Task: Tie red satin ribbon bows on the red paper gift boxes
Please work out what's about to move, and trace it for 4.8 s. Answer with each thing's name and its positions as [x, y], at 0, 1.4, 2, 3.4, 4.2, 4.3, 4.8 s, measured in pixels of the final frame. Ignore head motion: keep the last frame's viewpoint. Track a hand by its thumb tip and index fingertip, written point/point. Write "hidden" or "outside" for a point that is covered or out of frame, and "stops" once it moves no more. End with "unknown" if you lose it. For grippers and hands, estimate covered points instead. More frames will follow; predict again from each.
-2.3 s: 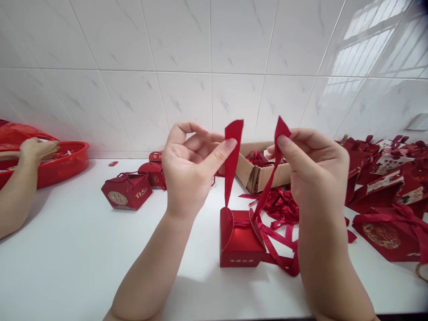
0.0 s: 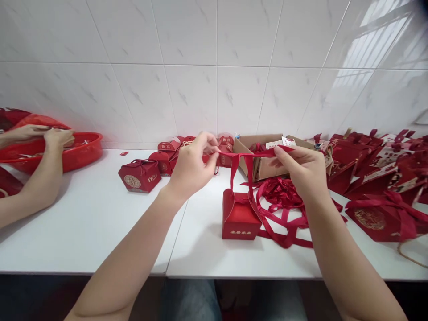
red satin ribbon: [242, 157] [240, 204] [240, 204] [243, 205] [247, 197] [247, 197] [245, 200]
left hand: [217, 155]/[218, 148] [236, 205]/[237, 200] [234, 204]/[228, 192] [228, 199]/[219, 207] [248, 185]/[242, 178] [239, 184]/[234, 180] [228, 196]/[219, 209]
right hand: [275, 151]/[271, 160] [246, 214]/[240, 190] [249, 205]/[246, 189] [273, 200]/[272, 206] [250, 197]/[245, 198] stops

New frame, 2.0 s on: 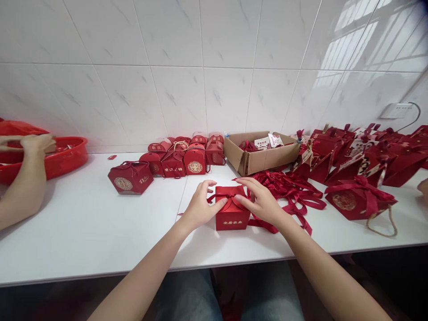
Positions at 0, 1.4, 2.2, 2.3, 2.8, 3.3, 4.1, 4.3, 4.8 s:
red satin ribbon: [230, 197] [233, 197] [235, 190] [236, 190] [235, 193] [235, 192] [232, 195] stops
left hand: [225, 198]/[218, 187] [219, 193]/[211, 202] [236, 178]/[231, 173] [228, 178]/[224, 175] [219, 191]/[211, 203] [232, 182]/[235, 189] [230, 194]/[226, 196] stops
right hand: [238, 197]/[235, 183] [258, 190]/[258, 196] [238, 189]/[234, 191] [238, 189]/[235, 193] [237, 187]/[235, 192] [233, 199]/[235, 207] [235, 192]/[240, 187] [234, 193]/[234, 189] [232, 197]/[228, 193]

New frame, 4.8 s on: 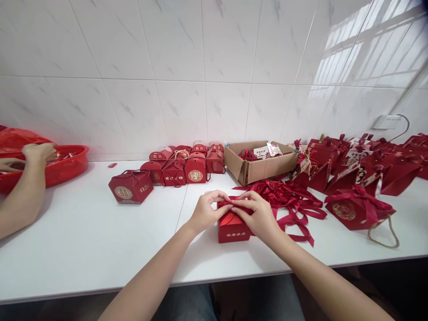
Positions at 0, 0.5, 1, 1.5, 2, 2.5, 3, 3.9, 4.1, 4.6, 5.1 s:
red square paper gift box: [234, 224] [233, 224] [232, 224] [227, 228] [227, 228] [227, 229] [228, 230] [229, 224] stops
left hand: [231, 205]/[229, 203] [230, 202]/[230, 203] [223, 200]/[222, 194] [231, 210]/[231, 209] [228, 208]/[230, 209] [226, 203]/[227, 207] [228, 203]/[230, 205] [222, 202]/[229, 200] [221, 203]/[226, 205] [229, 205]/[227, 208] [232, 206]/[227, 209]
right hand: [234, 207]/[229, 202] [235, 204]/[234, 207] [231, 204]/[231, 211] [234, 202]/[232, 215] [240, 207]/[237, 212] [243, 208]/[240, 207] [238, 204]/[230, 201] [244, 208]/[232, 216] [244, 207]/[231, 213] [242, 200]/[241, 202] [240, 206]/[241, 207]

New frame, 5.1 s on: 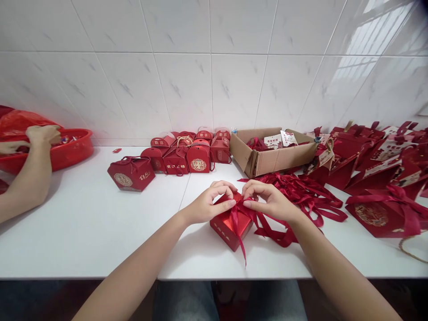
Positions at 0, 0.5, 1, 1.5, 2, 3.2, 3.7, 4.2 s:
left hand: [235, 204]/[229, 207] [235, 201]/[228, 206] [236, 202]/[228, 207] [236, 204]/[229, 207] [236, 210]/[225, 206] [237, 212]/[232, 204] [237, 211]/[235, 199] [242, 206]/[233, 207]
right hand: [245, 204]/[245, 205] [244, 195]/[250, 204] [243, 197]/[243, 197] [244, 194]/[246, 198] [248, 192]/[252, 198] [241, 201]/[242, 201] [239, 204]/[236, 202] [244, 194]/[243, 191]

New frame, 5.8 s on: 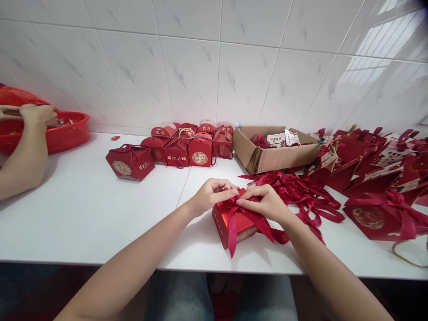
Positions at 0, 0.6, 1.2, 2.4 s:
red square paper gift box: [236, 221] [236, 222] [239, 224] [419, 246]
red satin ribbon: [238, 205] [238, 208] [242, 209] outside
left hand: [238, 192]/[232, 199] [239, 194]/[225, 200] [237, 187]/[241, 195] [222, 175]/[224, 182]
right hand: [237, 202]/[236, 206] [237, 206]/[242, 212] [253, 187]/[247, 192] outside

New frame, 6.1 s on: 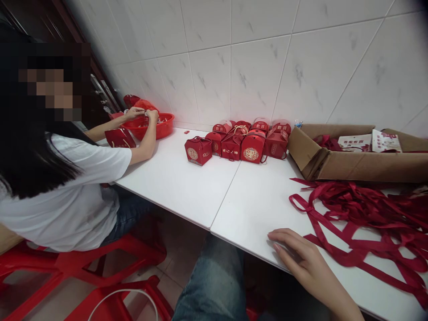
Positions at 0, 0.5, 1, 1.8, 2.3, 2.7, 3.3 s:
black power bank with white cable: hidden hidden [111, 250] [136, 253] [144, 266] [145, 264] [148, 250]

